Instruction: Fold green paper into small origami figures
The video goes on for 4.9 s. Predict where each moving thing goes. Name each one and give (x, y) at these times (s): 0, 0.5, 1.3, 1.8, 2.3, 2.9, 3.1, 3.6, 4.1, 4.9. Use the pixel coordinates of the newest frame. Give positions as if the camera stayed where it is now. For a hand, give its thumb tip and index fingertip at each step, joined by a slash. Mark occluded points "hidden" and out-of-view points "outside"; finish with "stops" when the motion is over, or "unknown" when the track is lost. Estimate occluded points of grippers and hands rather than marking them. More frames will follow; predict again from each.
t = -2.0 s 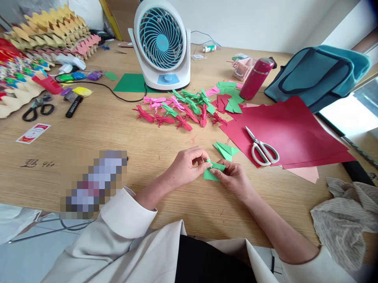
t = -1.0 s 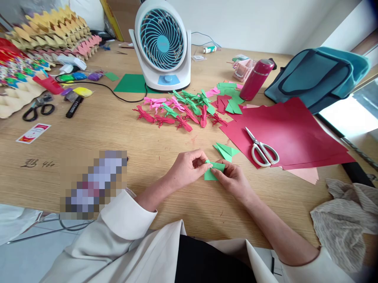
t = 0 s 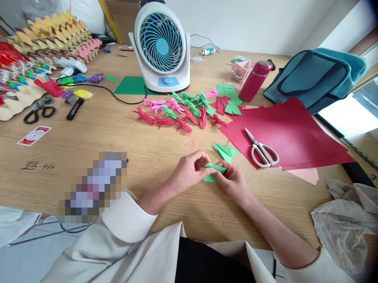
left hand: (215, 170)/(208, 166) (213, 167)/(209, 168) (213, 172)/(215, 174) (215, 169)/(212, 172) (216, 166)/(210, 171) (212, 162)/(205, 168) (212, 162)/(207, 168) (216, 167)/(206, 170) (214, 166)/(203, 170) (213, 164)/(205, 167)

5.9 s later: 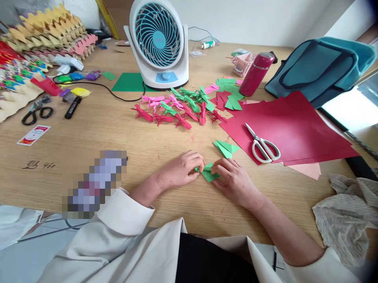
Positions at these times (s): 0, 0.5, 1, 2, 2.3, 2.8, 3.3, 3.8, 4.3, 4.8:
left hand: (197, 172)/(201, 174) (185, 169)/(203, 165) (204, 168)/(204, 160) (201, 164)/(205, 166) (196, 164)/(201, 169) (198, 175)/(204, 172) (202, 176)/(202, 177) (203, 174)/(201, 176) (201, 172)/(203, 173) (201, 177)/(206, 175)
right hand: (214, 178)/(213, 177) (214, 176)/(212, 177) (215, 168)/(218, 168) (219, 170)/(216, 171) (214, 173)/(211, 174) (211, 175)/(209, 176) (213, 175)/(211, 179) (213, 175)/(212, 178) (212, 174)/(209, 173) (211, 173)/(208, 175)

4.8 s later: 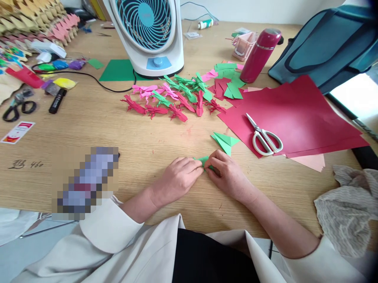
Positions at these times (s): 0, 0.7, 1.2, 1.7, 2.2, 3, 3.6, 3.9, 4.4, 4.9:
left hand: (197, 173)/(203, 171) (197, 180)/(207, 173) (198, 181)/(209, 174) (194, 182)/(205, 174) (191, 180)/(201, 172) (203, 176)/(203, 161) (203, 171)/(205, 160) (193, 172)/(200, 165) (196, 171)/(197, 173) (194, 169)/(196, 171)
right hand: (208, 168)/(205, 171) (223, 169)/(214, 172) (221, 168)/(213, 172) (220, 172)/(208, 173) (220, 178)/(206, 177) (216, 172)/(204, 167) (208, 169)/(204, 165) (209, 170)/(206, 171) (207, 171)/(206, 172) (208, 168)/(206, 170)

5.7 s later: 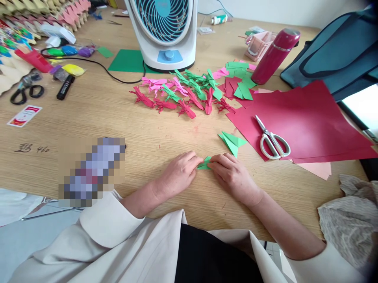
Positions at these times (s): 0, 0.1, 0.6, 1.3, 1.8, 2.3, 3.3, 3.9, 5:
green origami paper piece: (204, 164) (204, 164) (205, 164) (211, 163) (209, 163) (209, 162) (210, 162) (224, 150) (214, 151)
left hand: (194, 165)/(203, 164) (192, 166)/(202, 164) (191, 178)/(199, 172) (198, 188)/(204, 169) (199, 191)/(203, 168) (200, 191)/(203, 168) (207, 166)/(205, 159) (226, 156)/(215, 154) (221, 153)/(212, 152)
right hand: (212, 168)/(208, 170) (212, 169)/(207, 170) (215, 171)/(207, 169) (216, 177)/(203, 168) (222, 179)/(211, 168) (213, 180)/(206, 164) (219, 183)/(213, 171) (231, 159)/(233, 150) (211, 158)/(214, 162)

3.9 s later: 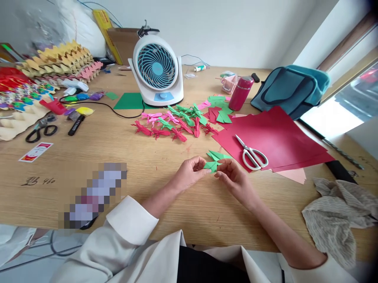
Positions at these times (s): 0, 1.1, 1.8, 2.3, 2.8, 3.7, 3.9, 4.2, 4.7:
green origami paper piece: (211, 166) (203, 168) (203, 168) (202, 168) (203, 163) (200, 160) (203, 163) (206, 176) (205, 170)
left hand: (213, 171)/(204, 170) (208, 168)/(202, 168) (203, 164)/(200, 169) (205, 167)/(200, 170) (206, 168)/(202, 167) (207, 169)/(202, 166) (207, 170)/(200, 162) (207, 179)/(204, 174) (201, 166)/(200, 166)
right hand: (218, 172)/(218, 165) (200, 173)/(205, 177) (201, 173)/(206, 178) (201, 174)/(208, 179) (205, 171)/(209, 175) (202, 173)/(209, 182) (210, 168)/(210, 170) (210, 173)/(205, 169) (206, 175)/(207, 176)

